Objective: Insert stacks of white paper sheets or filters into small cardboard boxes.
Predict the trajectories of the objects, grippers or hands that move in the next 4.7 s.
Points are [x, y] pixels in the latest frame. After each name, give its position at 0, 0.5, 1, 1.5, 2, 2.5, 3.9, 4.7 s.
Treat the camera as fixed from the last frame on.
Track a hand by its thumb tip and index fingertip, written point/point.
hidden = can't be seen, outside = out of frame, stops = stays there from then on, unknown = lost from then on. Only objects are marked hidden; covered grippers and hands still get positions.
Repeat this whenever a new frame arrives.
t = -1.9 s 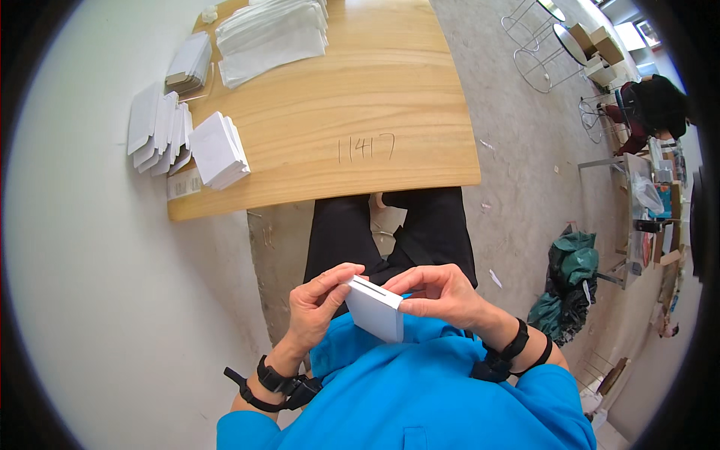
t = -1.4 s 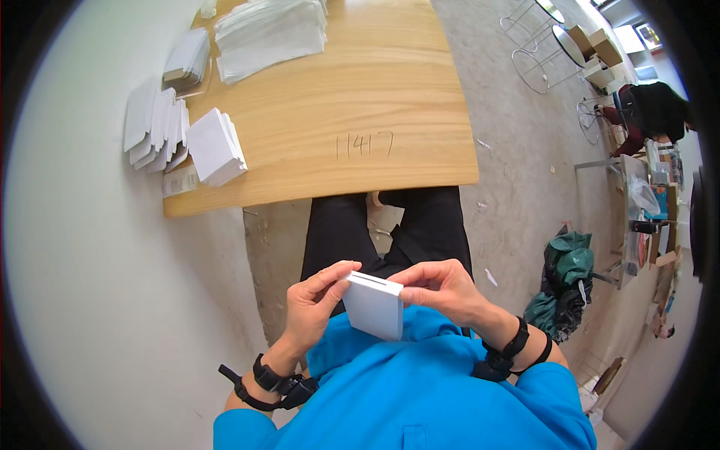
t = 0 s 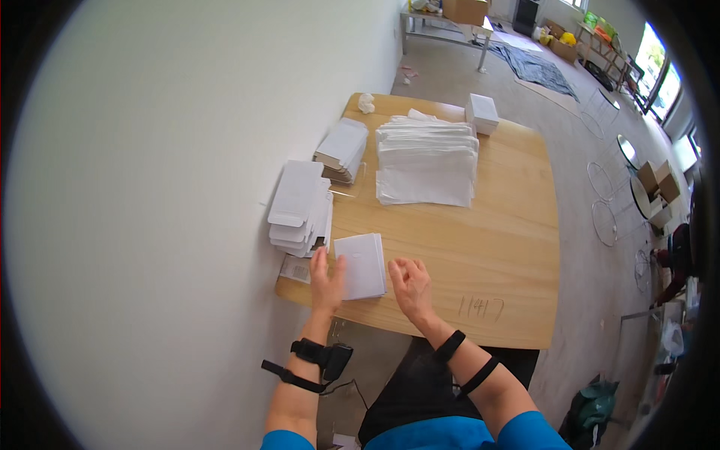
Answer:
small white cardboard box: [359, 265] [353, 270] [352, 273] [368, 277] [415, 278] [372, 292] [449, 81] [454, 101]
stack of white cardboard boxes: [364, 271] [360, 270] [360, 272] [377, 277] [422, 279] [406, 280] [454, 86] [454, 107]
left hand: [345, 259]/[322, 246] [332, 260]/[354, 259] [327, 274]/[349, 267] [357, 285]/[363, 278] [406, 282]/[406, 273] [363, 289]/[384, 275] [449, 74]/[443, 81] [452, 90]/[439, 104]
right hand: [389, 265]/[396, 263] [376, 258]/[371, 260] [368, 276]/[373, 263] [378, 287]/[388, 276] [423, 293]/[430, 275] [456, 300]/[454, 273] [506, 283]/[515, 260] [507, 283]/[516, 263]

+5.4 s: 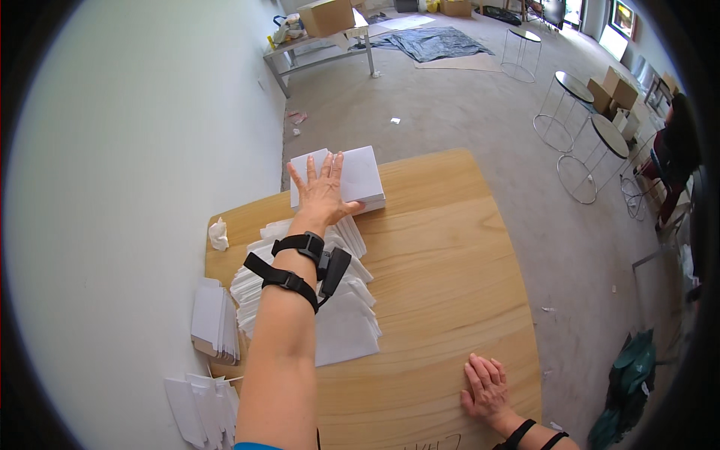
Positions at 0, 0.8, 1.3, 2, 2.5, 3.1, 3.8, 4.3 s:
left hand: [362, 214]/[338, 153] [322, 216]/[327, 216] [373, 448]/[367, 434] outside/[349, 439] outside outside [345, 429]/[326, 418] [343, 438]/[326, 426]
right hand: [463, 394]/[468, 366] [455, 307]/[458, 280] [438, 333]/[436, 310] [464, 431]/[451, 419] [462, 432]/[445, 413] [462, 438]/[449, 415] [427, 392]/[428, 381] [341, 311]/[332, 305]

